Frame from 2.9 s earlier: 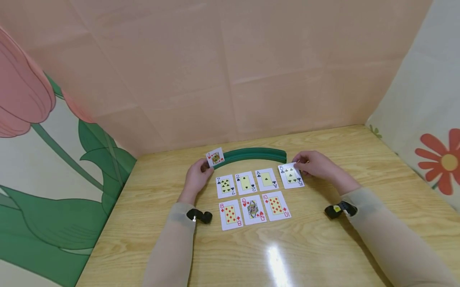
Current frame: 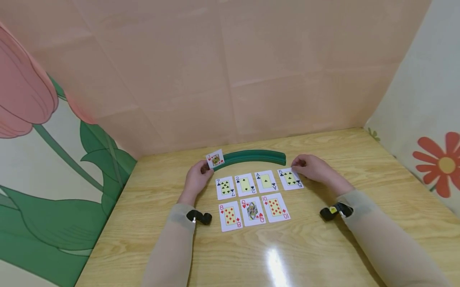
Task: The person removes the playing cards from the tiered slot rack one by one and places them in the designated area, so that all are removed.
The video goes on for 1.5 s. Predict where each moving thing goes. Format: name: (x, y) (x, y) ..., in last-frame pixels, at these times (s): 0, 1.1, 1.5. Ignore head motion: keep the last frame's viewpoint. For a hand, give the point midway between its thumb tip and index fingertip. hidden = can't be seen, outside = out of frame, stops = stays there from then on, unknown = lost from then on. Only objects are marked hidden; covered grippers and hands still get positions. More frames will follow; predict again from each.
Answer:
right hand: (301, 167) (301, 156) (289, 149)

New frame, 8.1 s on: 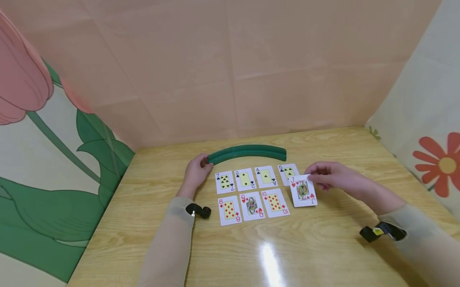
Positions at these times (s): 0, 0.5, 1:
right hand: (317, 177) (312, 185) (312, 187)

